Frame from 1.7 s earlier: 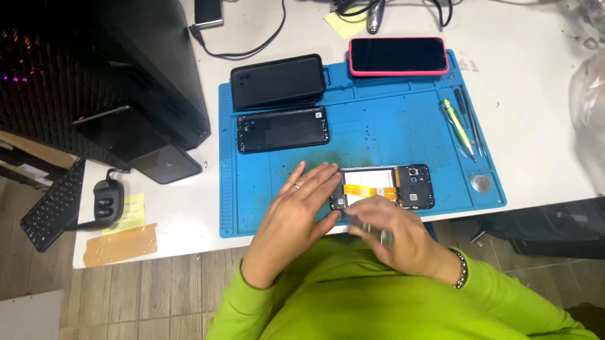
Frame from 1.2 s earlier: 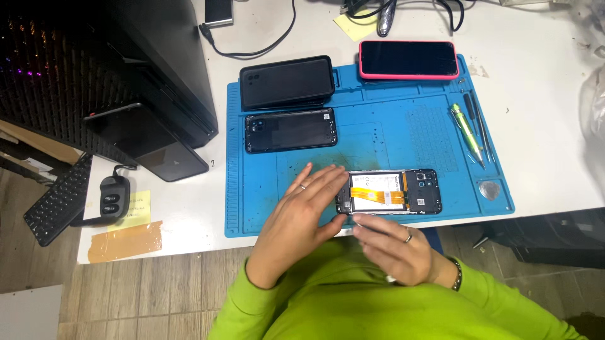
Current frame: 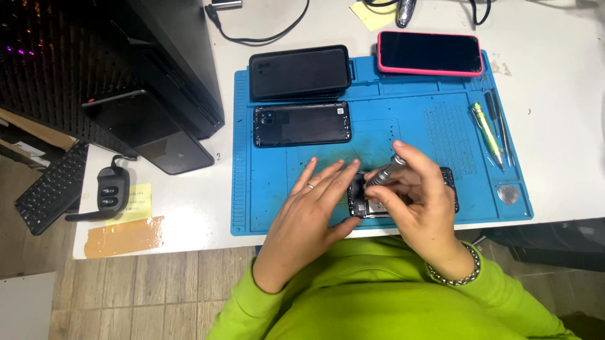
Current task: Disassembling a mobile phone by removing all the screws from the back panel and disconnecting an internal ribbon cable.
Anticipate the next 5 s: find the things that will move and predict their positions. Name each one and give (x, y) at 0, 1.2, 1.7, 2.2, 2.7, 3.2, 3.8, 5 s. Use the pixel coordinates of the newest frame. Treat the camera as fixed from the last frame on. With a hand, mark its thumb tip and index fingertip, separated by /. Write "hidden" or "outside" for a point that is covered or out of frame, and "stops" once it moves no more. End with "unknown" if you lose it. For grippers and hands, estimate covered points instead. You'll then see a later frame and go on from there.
right hand: (370, 192)/(395, 144) (359, 196)/(379, 144) (359, 197)/(382, 148) (357, 200)/(379, 151) (373, 190)/(381, 146) (390, 186)/(385, 153) (375, 193)/(383, 148) (367, 193)/(386, 148)

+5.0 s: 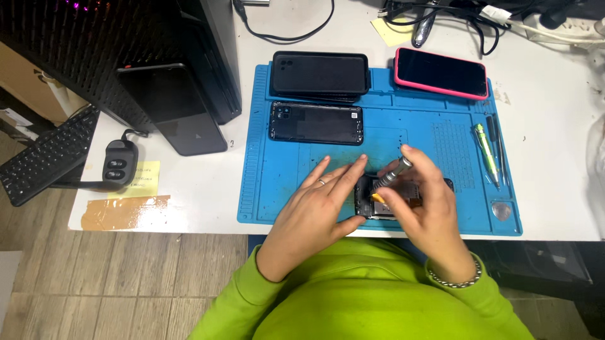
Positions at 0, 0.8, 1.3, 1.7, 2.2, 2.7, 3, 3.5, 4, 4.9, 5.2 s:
silver precision screwdriver: (391, 176) (386, 178) (386, 175) (387, 177) (395, 177) (396, 183) (414, 177) (424, 173) (416, 216) (399, 252) (378, 263)
left hand: (367, 221)/(367, 157) (366, 222)/(367, 156) (367, 221)/(368, 157) (368, 222)/(367, 157) (367, 221)/(369, 158) (359, 206)/(358, 196) (335, 182)/(335, 173) (312, 157)/(318, 148) (368, 227)/(376, 178) (367, 220)/(372, 179) (367, 220)/(373, 179)
right hand: (379, 193)/(404, 150) (390, 189)/(396, 157) (378, 198)/(395, 153) (386, 194)/(397, 155) (393, 193)/(413, 155) (390, 201)/(426, 162) (404, 194)/(449, 157) (417, 188)/(460, 154) (400, 227)/(438, 189) (393, 258)/(394, 245) (379, 274)/(372, 265)

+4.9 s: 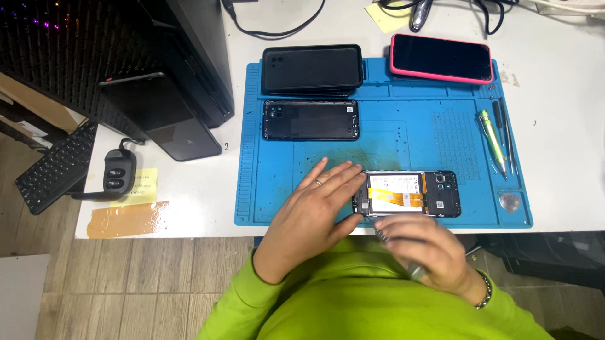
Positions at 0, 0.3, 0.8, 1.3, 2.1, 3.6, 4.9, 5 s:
silver precision screwdriver: (395, 250) (374, 261) (405, 243) (389, 251) (452, 226) (447, 224) stops
small black phone speaker module: (360, 196) (360, 196) (360, 196) (360, 196) (359, 152) (349, 150) stops
left hand: (361, 218)/(365, 176) (362, 218)/(366, 175) (357, 217)/(366, 175) (357, 216)/(367, 172) (347, 149)/(345, 145) (304, 166)/(302, 169) (308, 161)/(306, 162) (313, 160)/(311, 160)
right hand: (389, 256)/(389, 244) (375, 273)/(368, 264) (389, 245)/(406, 237) (389, 257)/(383, 246) (437, 223)/(457, 223) (432, 219)/(452, 218) stops

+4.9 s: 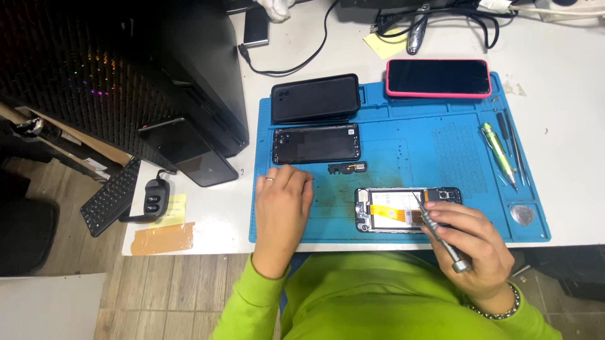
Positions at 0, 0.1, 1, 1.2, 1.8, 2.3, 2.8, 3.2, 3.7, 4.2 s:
silver precision screwdriver: (438, 234) (437, 234) (478, 203) (505, 184) (487, 168) (486, 167) (506, 169) (514, 175) (453, 171) (447, 171)
left hand: (309, 181)/(307, 182) (313, 180)/(312, 179) (379, 232)/(371, 174) (381, 232)/(373, 182) (381, 235)/(376, 184) (381, 236)/(372, 182) (377, 234)/(374, 186) (376, 231)/(380, 198) (375, 233)/(375, 189) (373, 234)/(373, 189)
right hand: (426, 233)/(441, 229) (426, 233)/(441, 229) (462, 215)/(532, 183) (488, 191)/(567, 158) (477, 180)/(522, 140) (477, 179)/(522, 138) (490, 176)/(555, 142) (497, 183)/(574, 153) (446, 183)/(477, 145) (443, 184)/(467, 147)

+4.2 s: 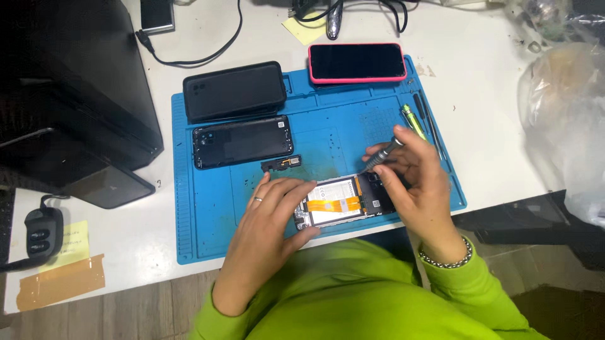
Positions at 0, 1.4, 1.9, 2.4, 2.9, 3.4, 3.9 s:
right hand: (377, 170)/(395, 130) (379, 158)/(381, 120) (383, 161)/(386, 120) (365, 164)/(379, 120) (361, 170)/(385, 117) (392, 158)/(382, 119) (365, 164)/(378, 119)

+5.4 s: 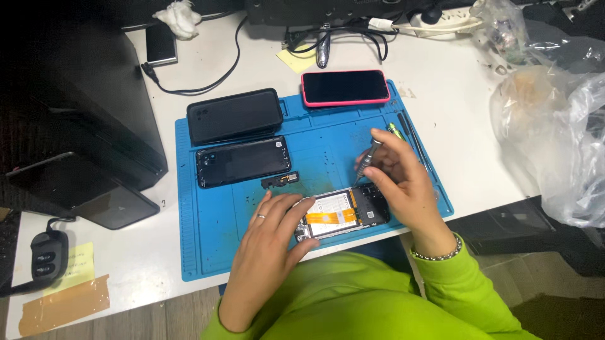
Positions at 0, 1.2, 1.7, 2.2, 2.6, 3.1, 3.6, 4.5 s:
silver precision screwdriver: (366, 161) (397, 144) (397, 145) (395, 146) (399, 144) (403, 151) (383, 160) (372, 161)
opened phone with exposed battery and orange ribbon cable: (341, 212) (342, 212) (341, 211) (342, 209) (361, 203) (350, 206) (344, 207) (344, 207)
left hand: (318, 241)/(311, 201) (317, 239)/(310, 201) (317, 240)/(310, 200) (324, 238)/(313, 195) (391, 213)/(364, 161) (362, 230)/(342, 178) (356, 231)/(345, 188) (357, 232)/(344, 187)
right hand: (368, 169)/(372, 134) (392, 150)/(418, 124) (391, 151)/(420, 126) (388, 152)/(419, 129) (391, 152)/(419, 125) (398, 156)/(426, 123) (378, 166)/(398, 133) (364, 172)/(379, 138)

